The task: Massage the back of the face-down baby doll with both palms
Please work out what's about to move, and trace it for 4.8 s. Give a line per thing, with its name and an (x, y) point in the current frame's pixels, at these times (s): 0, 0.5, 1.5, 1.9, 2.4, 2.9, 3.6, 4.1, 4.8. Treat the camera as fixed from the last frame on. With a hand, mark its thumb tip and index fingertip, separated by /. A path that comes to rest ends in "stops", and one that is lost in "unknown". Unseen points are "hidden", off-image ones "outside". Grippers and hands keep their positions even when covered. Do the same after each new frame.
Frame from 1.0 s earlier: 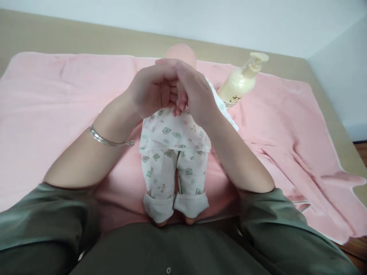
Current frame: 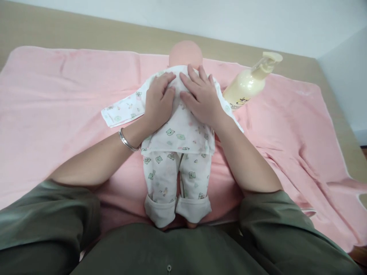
right hand: (180, 93)/(177, 75) (178, 90)/(172, 77) (178, 98)/(183, 78) (187, 86)/(193, 73) (186, 87)/(192, 72) (184, 91)/(183, 85) (187, 85)/(187, 73) (187, 91)/(187, 80) (191, 86)/(192, 83)

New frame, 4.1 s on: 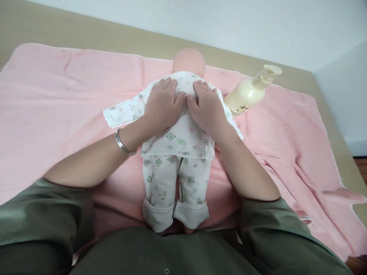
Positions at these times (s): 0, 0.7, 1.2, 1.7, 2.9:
left hand: (184, 94)/(180, 82) (192, 100)/(188, 89) unknown

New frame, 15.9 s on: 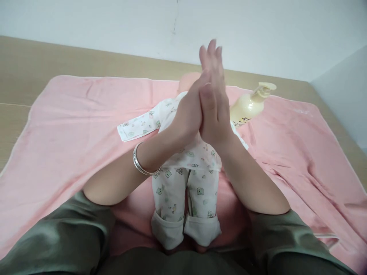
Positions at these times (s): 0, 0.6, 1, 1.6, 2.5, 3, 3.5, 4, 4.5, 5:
left hand: (199, 81)/(221, 82) (186, 96)/(191, 102) (175, 103)/(182, 99) (176, 103)/(185, 100) (186, 112)/(189, 100) (189, 116)/(190, 102) (189, 114)/(191, 101) (182, 112)/(188, 99) (182, 113)/(186, 100) (179, 110)/(183, 99)
right hand: (202, 81)/(196, 47) (182, 103)/(183, 92) (186, 118)/(189, 101) (186, 120)/(190, 102) (192, 111)/(194, 94) (196, 112)/(199, 95) (194, 109)/(198, 97) (189, 120)/(193, 103) (191, 116)/(196, 98) (194, 113)/(193, 96)

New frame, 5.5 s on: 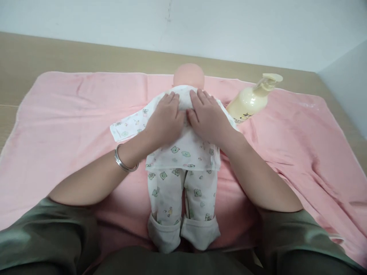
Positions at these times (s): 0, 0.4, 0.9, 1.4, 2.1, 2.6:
left hand: (179, 109)/(182, 100) (186, 112)/(184, 98) (181, 107)/(181, 95) (174, 101)/(177, 91) (182, 108)/(181, 93) (183, 109)/(182, 95)
right hand: (189, 111)/(190, 92) (189, 105)/(194, 88) (185, 111)/(191, 93) (183, 119)/(184, 100) (188, 108)/(192, 89) (190, 109)/(193, 94)

